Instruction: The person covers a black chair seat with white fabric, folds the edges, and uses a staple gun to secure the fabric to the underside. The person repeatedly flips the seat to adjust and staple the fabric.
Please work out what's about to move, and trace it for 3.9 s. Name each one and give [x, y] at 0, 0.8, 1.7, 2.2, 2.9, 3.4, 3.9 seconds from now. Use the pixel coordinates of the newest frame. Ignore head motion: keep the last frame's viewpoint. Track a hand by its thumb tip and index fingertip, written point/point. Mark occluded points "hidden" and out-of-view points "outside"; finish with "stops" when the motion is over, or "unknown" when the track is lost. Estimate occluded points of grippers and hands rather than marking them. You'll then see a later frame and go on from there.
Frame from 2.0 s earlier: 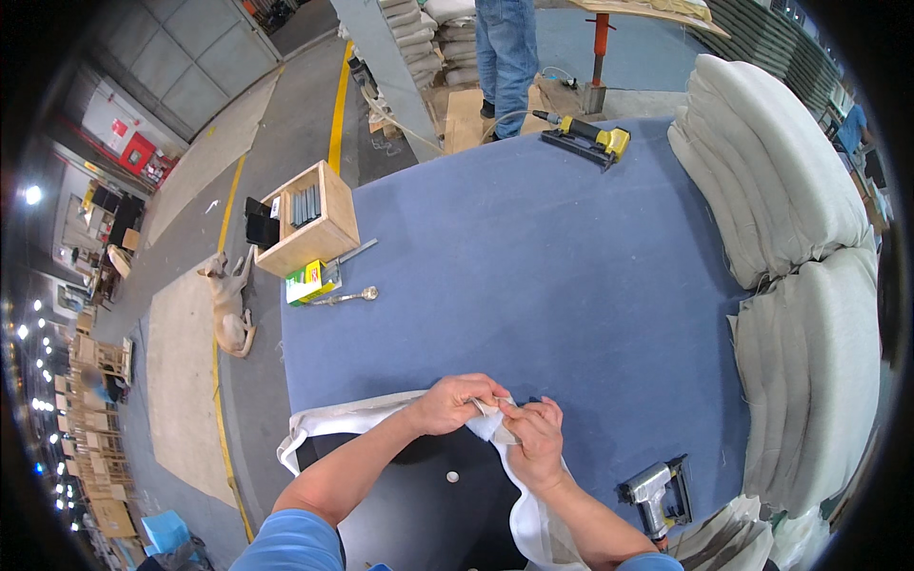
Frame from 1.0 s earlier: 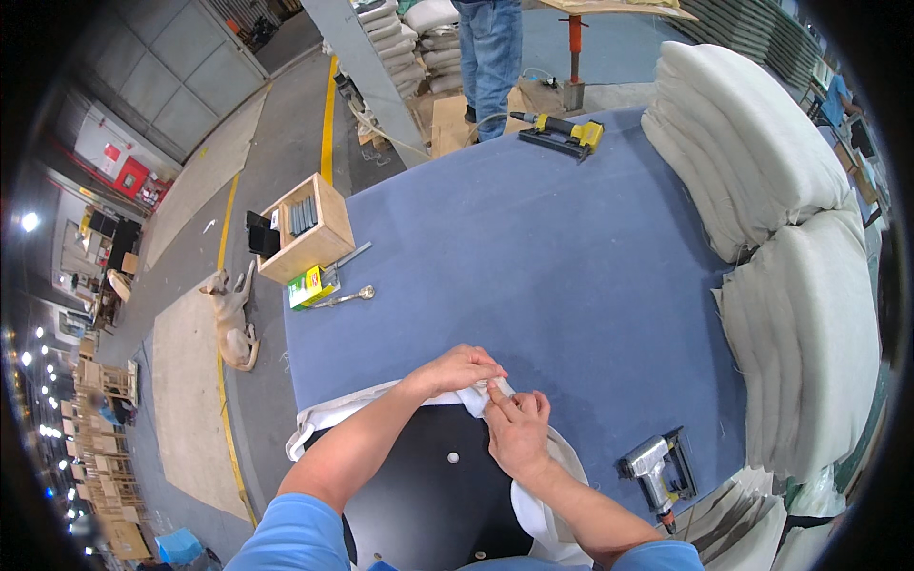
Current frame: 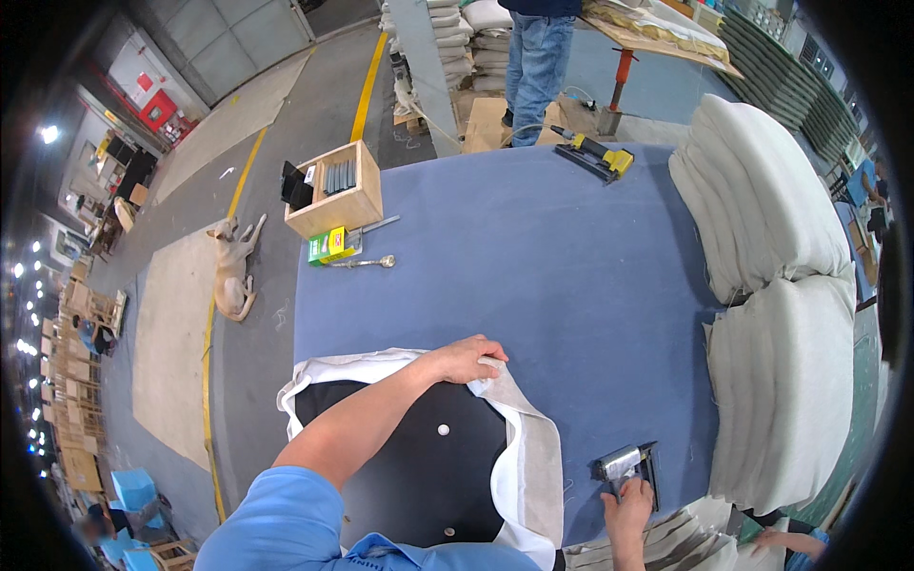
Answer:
silver pneumatic staple gun: [628, 468] [563, 364] [536, 357] [626, 417] [610, 441] stops
left hand: [497, 375]/[506, 361] [509, 377]/[516, 360] [512, 375]/[520, 355] outside outside unknown
right hand: [608, 499]/[626, 492] [573, 375]/[533, 355] [549, 362]/[512, 352] [630, 427]/[630, 384] [607, 480]/[627, 444] [581, 509]/[601, 480] [563, 504]/[577, 480]

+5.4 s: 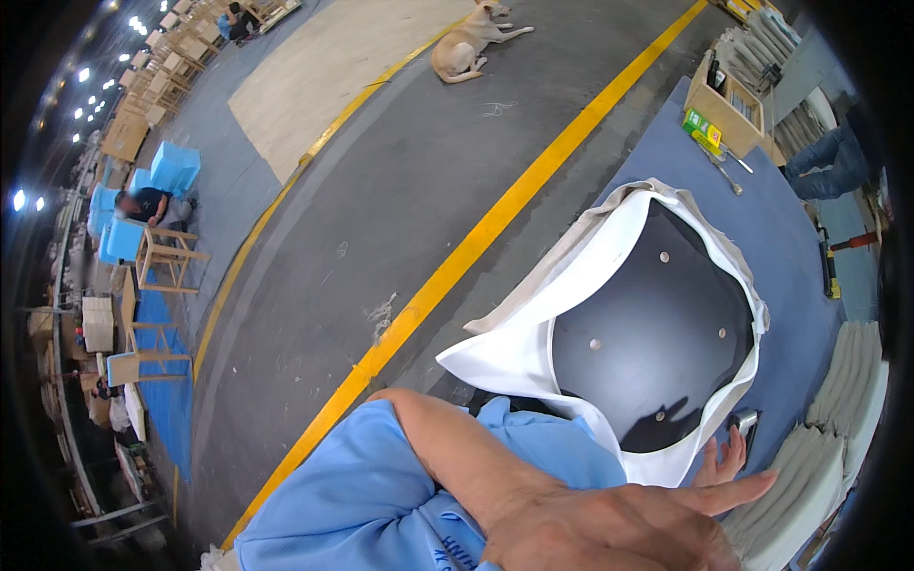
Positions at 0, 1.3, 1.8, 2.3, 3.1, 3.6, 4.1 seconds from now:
left hand: outside [588, 563]/[597, 569] [658, 462]/[647, 502] [755, 528]/[690, 519] [724, 371]/[680, 383] [720, 324]/[716, 310] [669, 191]/[654, 191]
right hand: [716, 442]/[736, 429] [717, 433]/[732, 422] [712, 418]/[727, 408] [718, 432]/[733, 420] [716, 439]/[728, 432] [718, 398]/[724, 395] [723, 375]/[722, 383]

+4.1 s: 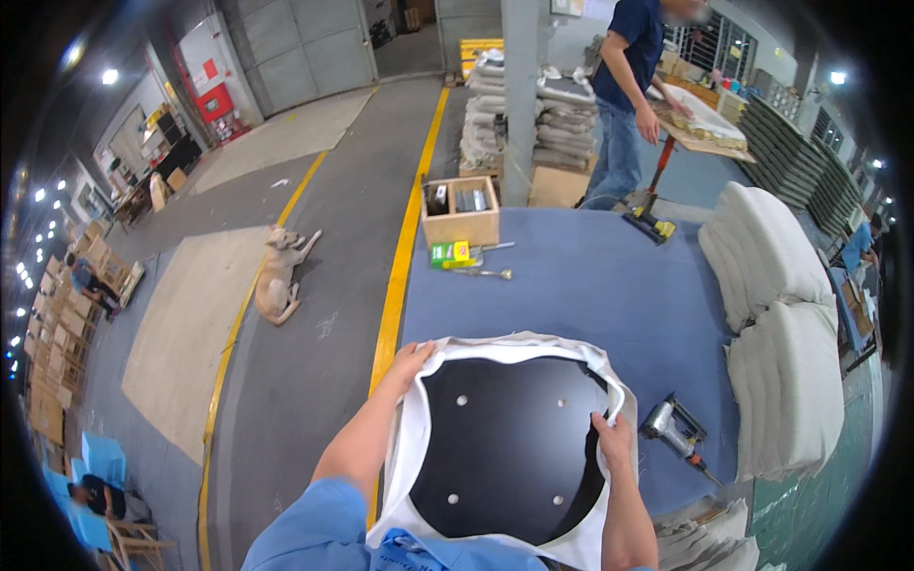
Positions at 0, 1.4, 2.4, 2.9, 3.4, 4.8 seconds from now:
black chair seat with white fabric cover: [507, 445] [551, 477] [531, 478] [546, 482] [508, 458] [504, 422]
silver pneumatic staple gun: [673, 427] [673, 427] [673, 427] [673, 427] [673, 427] [653, 416]
left hand: [433, 341]/[429, 346] [435, 551]/[398, 492] [425, 512]/[468, 471] [412, 549]/[438, 496] [533, 396]/[521, 341] [522, 393]/[505, 318]
right hand: [595, 414]/[604, 415] [628, 469]/[600, 476] [643, 416]/[611, 447] [627, 400]/[605, 424] [565, 405]/[555, 433] [658, 426]/[665, 411]

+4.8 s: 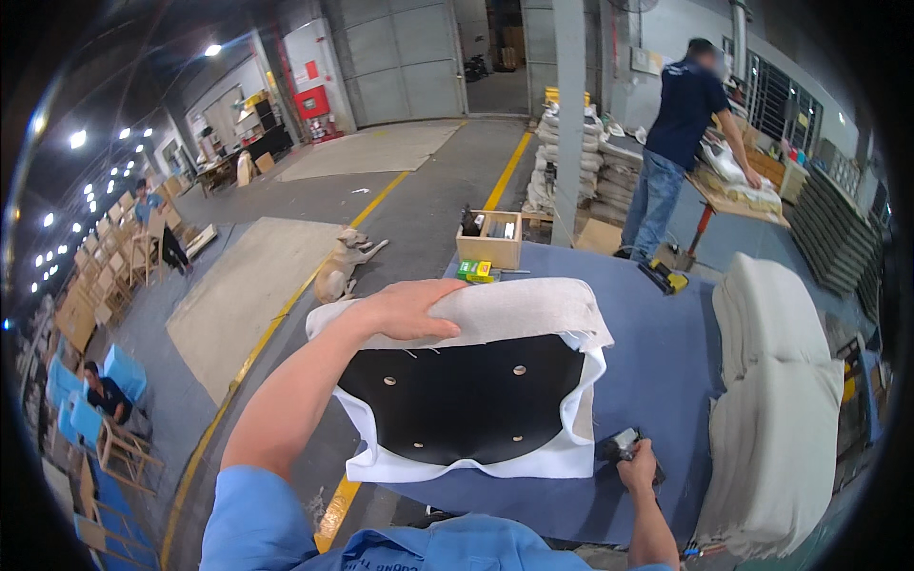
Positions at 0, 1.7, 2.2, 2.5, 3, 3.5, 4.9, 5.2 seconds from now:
black chair seat with white fabric cover: [464, 383] [439, 390] [371, 394] [378, 413] [449, 427] [514, 434] [435, 437] [436, 437]
silver pneumatic staple gun: [626, 450] [519, 413] hidden hidden hidden hidden [619, 470] [619, 470]
left hand: [457, 332]/[466, 287] [439, 355]/[455, 300] [354, 368]/[326, 336] [376, 380]/[355, 337] [495, 337]/[501, 333] [466, 453]/[452, 459] [355, 457]/[362, 464] [354, 454]/[361, 454]
right hand: [627, 461]/[638, 447] [485, 430]/[521, 384] [621, 460]/[639, 439] [594, 468]/[614, 444] [513, 375]/[545, 327] [628, 411]/[659, 395] [431, 516]/[415, 484] [420, 539]/[386, 516]

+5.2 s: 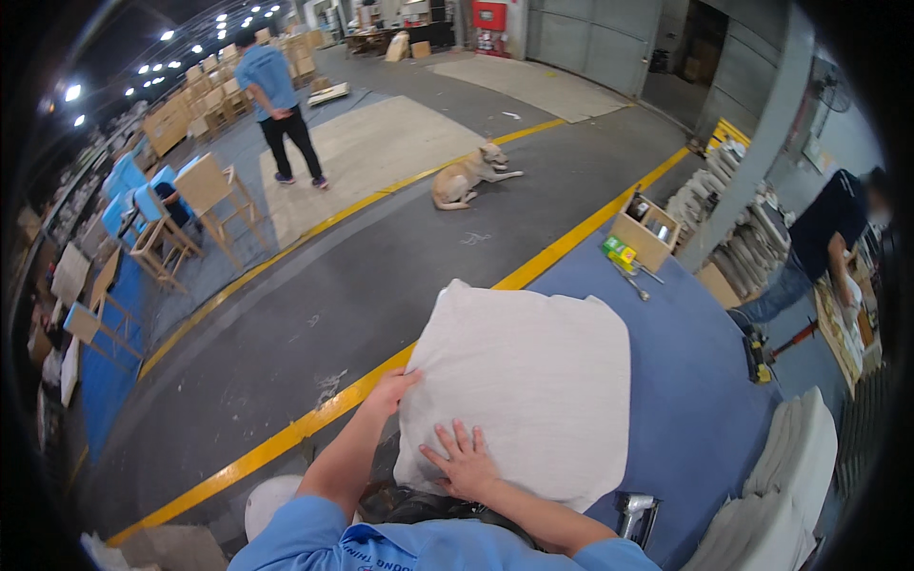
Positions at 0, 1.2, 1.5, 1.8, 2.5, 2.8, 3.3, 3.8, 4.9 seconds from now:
left hand: [426, 369]/[430, 370] [428, 367]/[436, 377] [428, 363]/[433, 374] [427, 364]/[432, 372] [427, 367]/[433, 370] [425, 361]/[427, 364] [415, 355]/[413, 363] [421, 361]/[420, 370] [422, 369]/[426, 377]
right hand: [440, 483]/[423, 446] [474, 332]/[495, 304] [433, 343]/[437, 315] [568, 387]/[589, 357] [418, 439]/[416, 406] [417, 439]/[415, 409] [491, 423]/[492, 390] [568, 420]/[586, 373] [424, 396]/[438, 352]

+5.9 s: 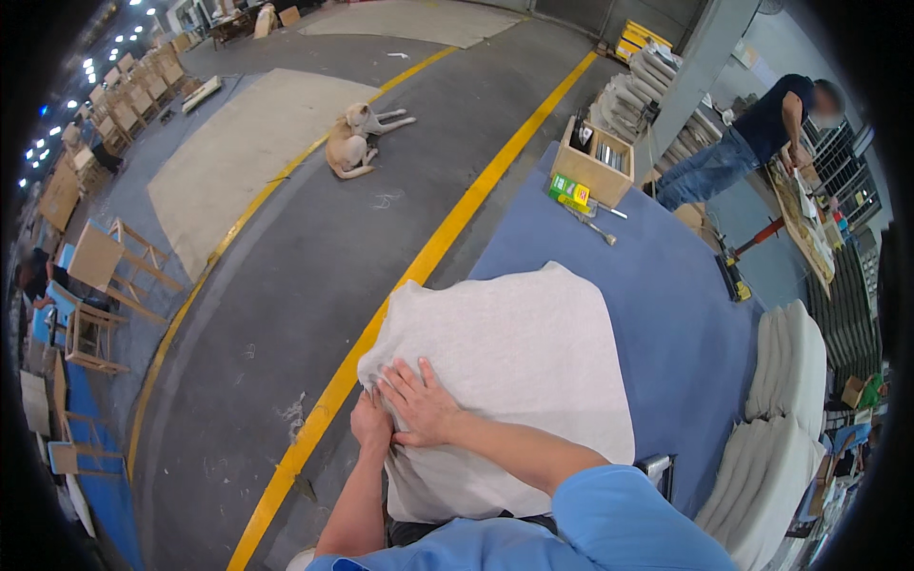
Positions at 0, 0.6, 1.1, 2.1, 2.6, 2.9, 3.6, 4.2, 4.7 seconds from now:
black chair seat with white fabric cover: [500, 393] [482, 390] [493, 388] [491, 396] [495, 394] [466, 399] [446, 392] [445, 393] [473, 391]
left hand: [376, 387]/[373, 395] [375, 394]/[375, 401] [374, 394]/[377, 401] [379, 390]/[387, 394] [381, 381]/[385, 380] [343, 379]/[352, 380] [361, 388]/[371, 393] [371, 411]/[374, 407] [360, 402]/[364, 399]
right hand: [398, 438]/[383, 382] [494, 370]/[508, 312] [378, 383]/[373, 341] [424, 501]/[404, 463] [603, 374]/[626, 358] [574, 402]/[602, 389] [389, 446]/[388, 388] [368, 436]/[368, 384] [365, 434]/[360, 386]

